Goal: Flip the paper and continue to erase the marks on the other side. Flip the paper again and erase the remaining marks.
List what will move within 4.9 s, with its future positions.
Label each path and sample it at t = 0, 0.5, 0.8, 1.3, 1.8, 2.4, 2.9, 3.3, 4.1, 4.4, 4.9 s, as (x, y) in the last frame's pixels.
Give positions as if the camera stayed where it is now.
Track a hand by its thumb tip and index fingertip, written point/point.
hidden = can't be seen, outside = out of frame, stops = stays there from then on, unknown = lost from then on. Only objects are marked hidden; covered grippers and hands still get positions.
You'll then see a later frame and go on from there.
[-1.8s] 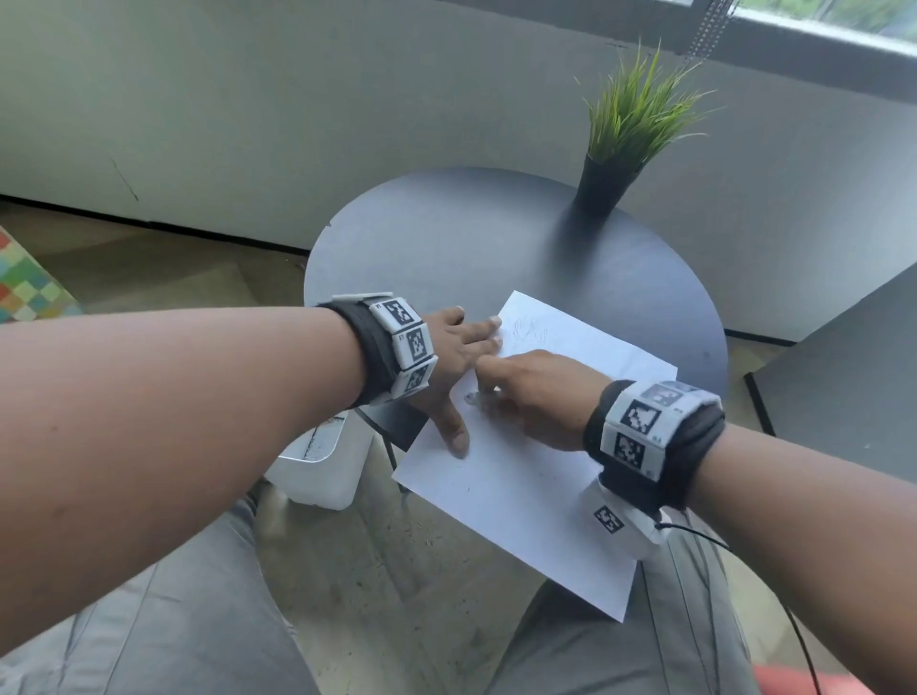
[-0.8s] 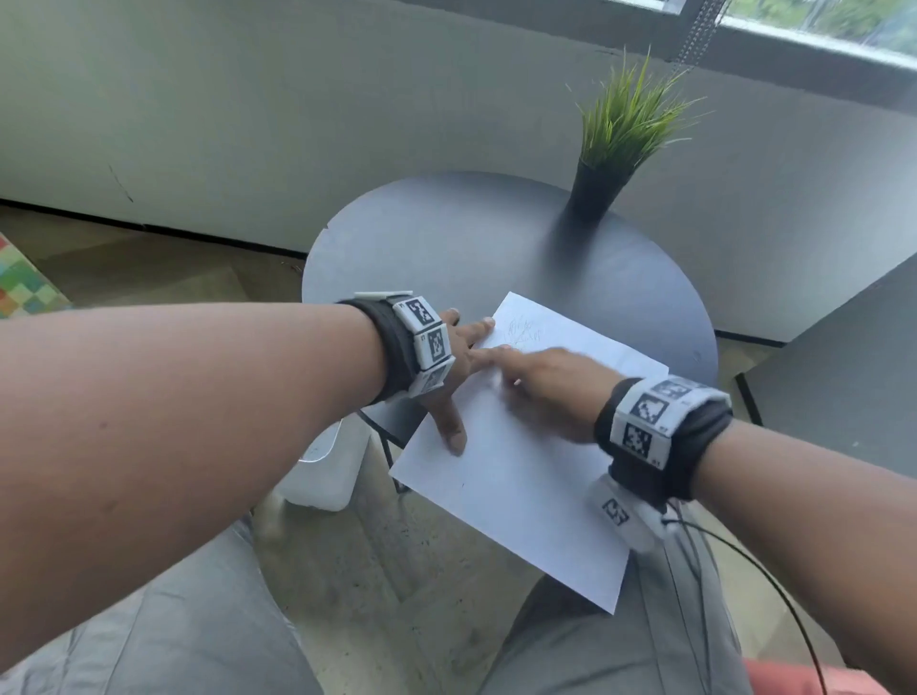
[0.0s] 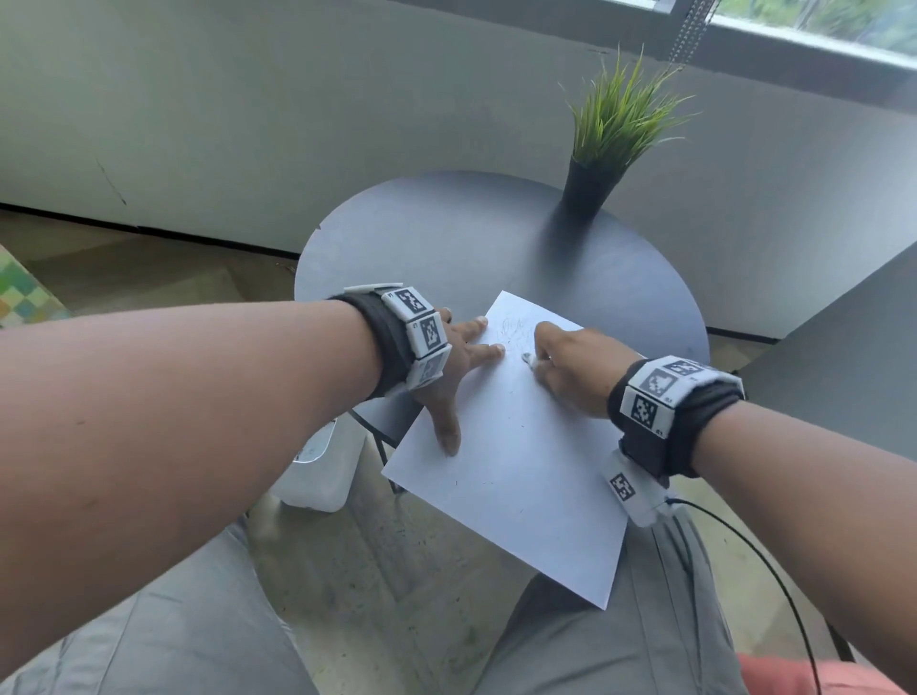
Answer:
white paper sheet: (527, 438) (517, 446) (515, 446) (516, 443) (518, 443) (520, 443) (520, 442) (500, 420) (460, 417) (511, 279) (506, 297)
small white eraser: (529, 358) (516, 367) (512, 364) (492, 418) (501, 398) (525, 402) (527, 405) (635, 369) (641, 381) stops
left hand: (463, 453)/(501, 345) (479, 453)/(496, 346) (482, 453)/(501, 343) (482, 456)/(509, 344) (487, 459)/(514, 344) (489, 463)/(524, 352) (488, 462)/(520, 352) (451, 431)/(447, 349) (387, 381)/(380, 389) (405, 250)/(411, 255) (396, 317)/(396, 303)
right hand: (533, 357)/(554, 360) (519, 368)/(535, 366) (516, 367)/(529, 362) (507, 413)/(514, 410) (513, 403)/(522, 399) (533, 401)/(548, 398) (531, 403)/(547, 401) (634, 369)/(641, 355) (528, 413)/(542, 354) (620, 256)/(619, 256) (629, 248)/(629, 284)

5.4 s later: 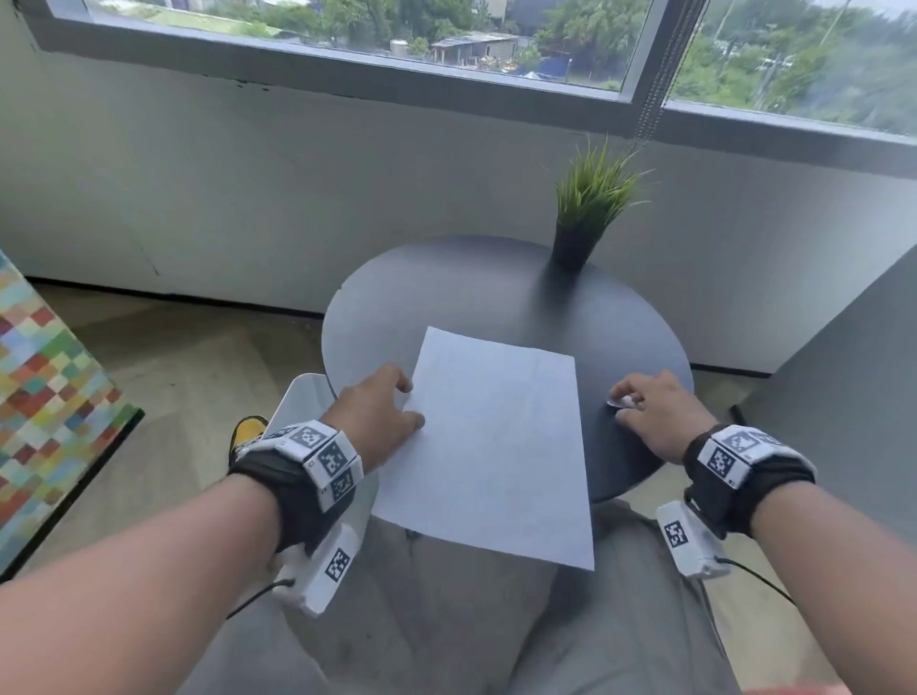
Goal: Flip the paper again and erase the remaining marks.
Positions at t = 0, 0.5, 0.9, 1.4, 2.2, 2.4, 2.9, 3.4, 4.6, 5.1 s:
white paper sheet: (493, 441) (493, 445) (524, 471) (518, 498) (510, 508) (504, 516) (504, 517) (508, 519) (462, 505) (459, 507)
small white eraser: (622, 403) (600, 361) (496, 388) (476, 413) (483, 381) (461, 424) (468, 405) (476, 387) hidden hidden
left hand: (420, 412)/(408, 392) (446, 425)/(443, 354) (469, 450)/(465, 365) (461, 462)/(477, 373) (467, 444)/(485, 356) (465, 452)/(484, 356) (460, 457)/(485, 357) (460, 460)/(484, 357) (470, 458)/(494, 361) (466, 463)/(496, 363)
right hand: (620, 417)/(611, 401) (592, 373)/(604, 370) (496, 385)/(503, 381) (482, 416)/(483, 409) (488, 382)/(491, 381) (474, 432)/(469, 429) (474, 410)/(469, 410) (490, 393)/(485, 393) (483, 426)/(479, 422) (483, 411)/(471, 408)

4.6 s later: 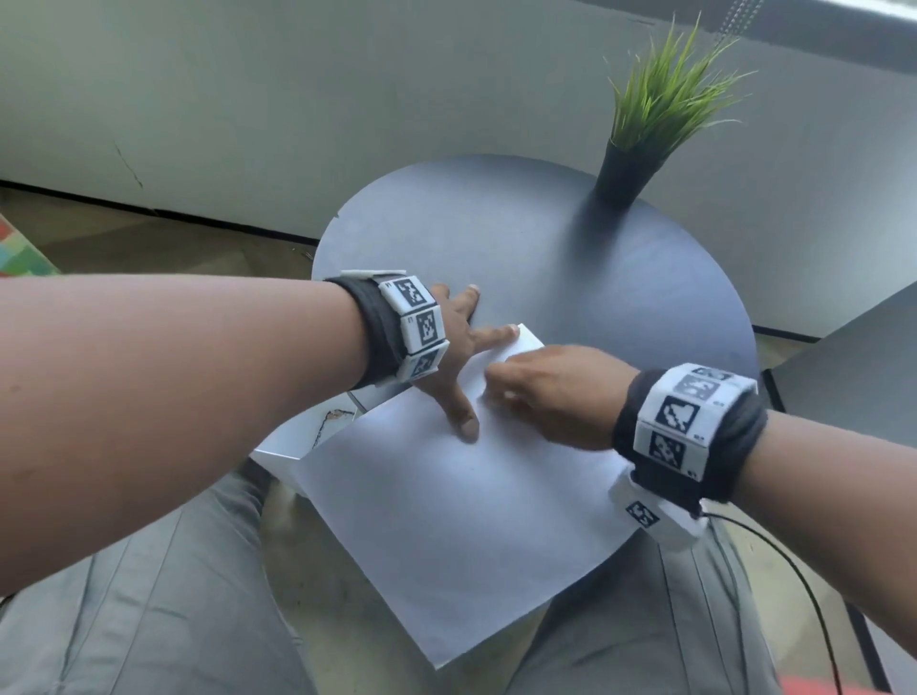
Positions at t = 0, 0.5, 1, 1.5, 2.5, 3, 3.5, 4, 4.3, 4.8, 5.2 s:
small white eraser: hidden hidden (501, 356) (509, 353) (524, 347) (492, 395) (509, 377) (526, 359) (520, 373) (544, 355) (528, 366)
right hand: (505, 400)/(499, 393) (505, 381)/(491, 376) (509, 363)/(498, 357) (504, 426)/(498, 420) (521, 353)/(537, 351) (498, 395)/(510, 388) (511, 381)/(526, 374) (524, 363)/(539, 361) (523, 373)/(538, 370) (547, 350)/(569, 355) (530, 360)/(540, 355)

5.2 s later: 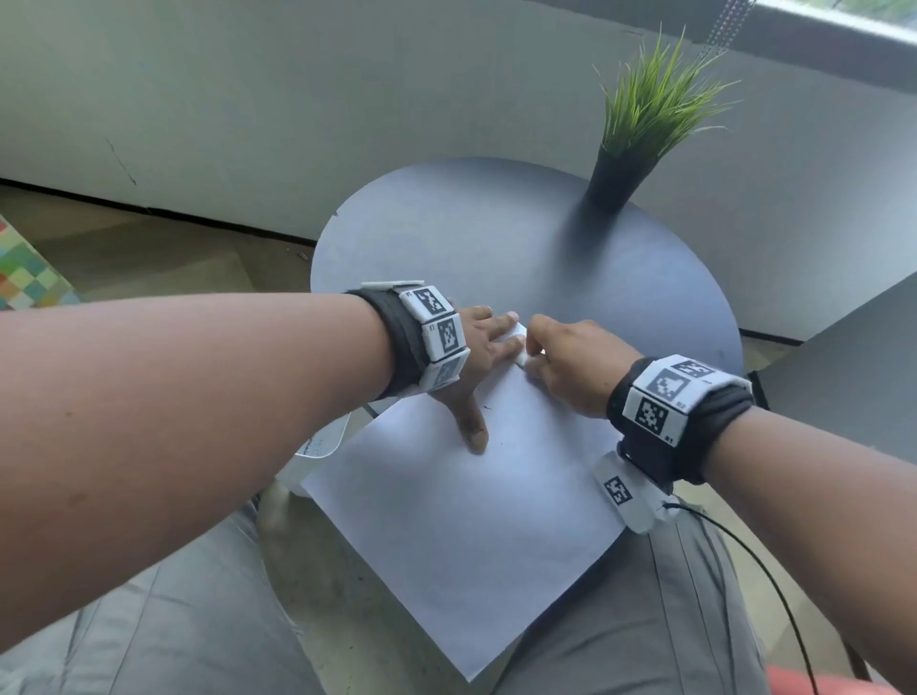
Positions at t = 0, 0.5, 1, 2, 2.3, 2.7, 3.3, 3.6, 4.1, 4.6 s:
small white eraser: (523, 361) (511, 405) (535, 389) (507, 387) (500, 379) (480, 399) (485, 393) (514, 371) (497, 353) (500, 348)
left hand: (486, 445)/(522, 327) (484, 452)/(533, 339) (487, 457)/(537, 343) (494, 457)/(513, 323) (495, 456)/(513, 324) (493, 455)/(510, 323) (494, 454)/(506, 319) stops
right hand: (525, 356)/(535, 351) (520, 403)/(530, 393) (538, 391)/(555, 384) (517, 391)/(532, 383) (507, 385)/(516, 364) (492, 406)/(504, 389) (498, 392)/(512, 375) (513, 366)/(523, 352) (497, 356)/(500, 357) (500, 345)/(491, 345)

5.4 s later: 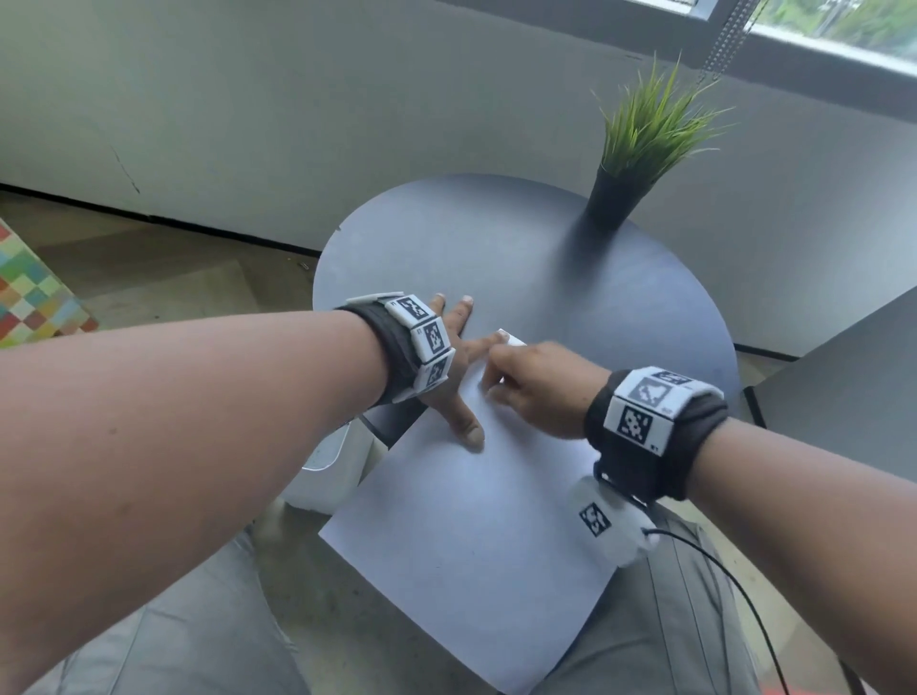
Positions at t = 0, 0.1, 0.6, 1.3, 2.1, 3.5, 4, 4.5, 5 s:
white paper sheet: (489, 507) (489, 508) (493, 508) (494, 510) (507, 478) (518, 471) (542, 446) (548, 429) (529, 445)
small white eraser: (487, 393) (507, 375) (526, 366) (542, 382) (567, 371) (514, 437) (571, 369) (504, 369) (487, 362)
left hand: (485, 445)/(505, 323) (487, 445)/(506, 325) (484, 445)/(508, 329) (482, 455)/(525, 345) (494, 441)/(529, 341) (474, 473)/(520, 351) (453, 461)/(485, 351) (466, 457)/(484, 341) (471, 428)/(494, 334)
right hand: (496, 385)/(489, 384) (510, 372)/(510, 373) (531, 364)/(534, 368) (542, 383)/(551, 383) (566, 371)/(578, 375) (518, 441)/(532, 438) (570, 365)/(585, 370) (503, 373)/(514, 372) (493, 365)/(501, 367)

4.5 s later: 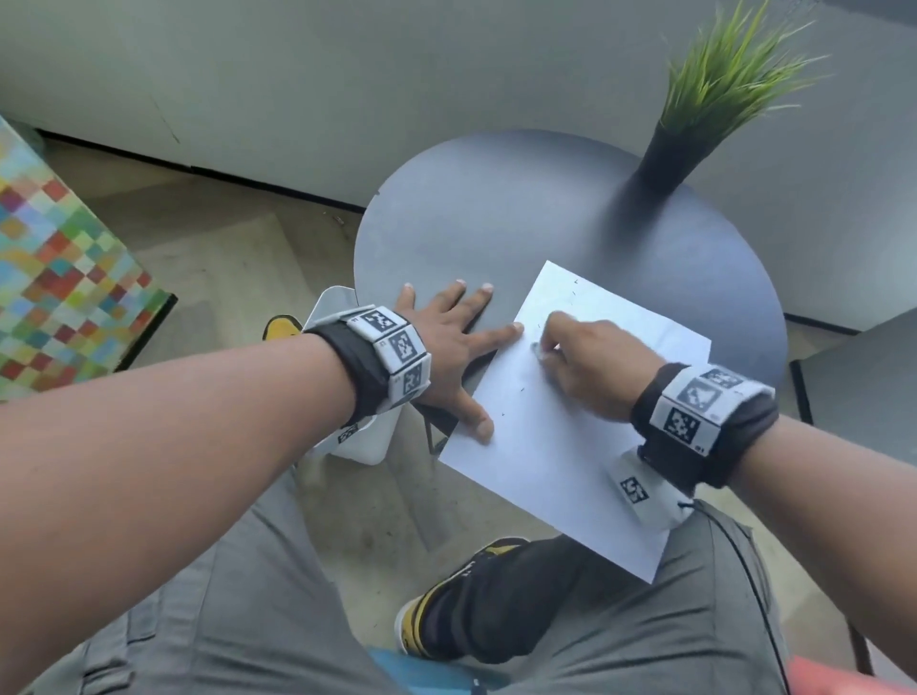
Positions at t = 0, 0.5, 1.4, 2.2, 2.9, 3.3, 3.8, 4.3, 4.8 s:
white paper sheet: (580, 413) (561, 426) (578, 423) (607, 412) (613, 377) (616, 383) (619, 387) stops
small white eraser: (540, 350) (523, 341) (534, 334) (526, 371) (541, 379) (534, 384) (524, 389) (539, 365) (582, 376)
left hand: (498, 435)/(521, 319) (505, 407)/(531, 312) (527, 429)/(532, 306) (492, 456)/(525, 338) (514, 429)/(536, 341) (505, 434)/(540, 334) (502, 435)/(542, 333) (500, 440)/(542, 331) (509, 437)/(532, 336)
right hand: (539, 354)/(550, 352) (529, 345)/(537, 346) (542, 333)/(537, 326) (531, 373)/(537, 367) (531, 382)/(528, 376) (526, 412)/(516, 410) (537, 392)/(541, 390) (544, 372)/(549, 369) (582, 375)/(593, 379)

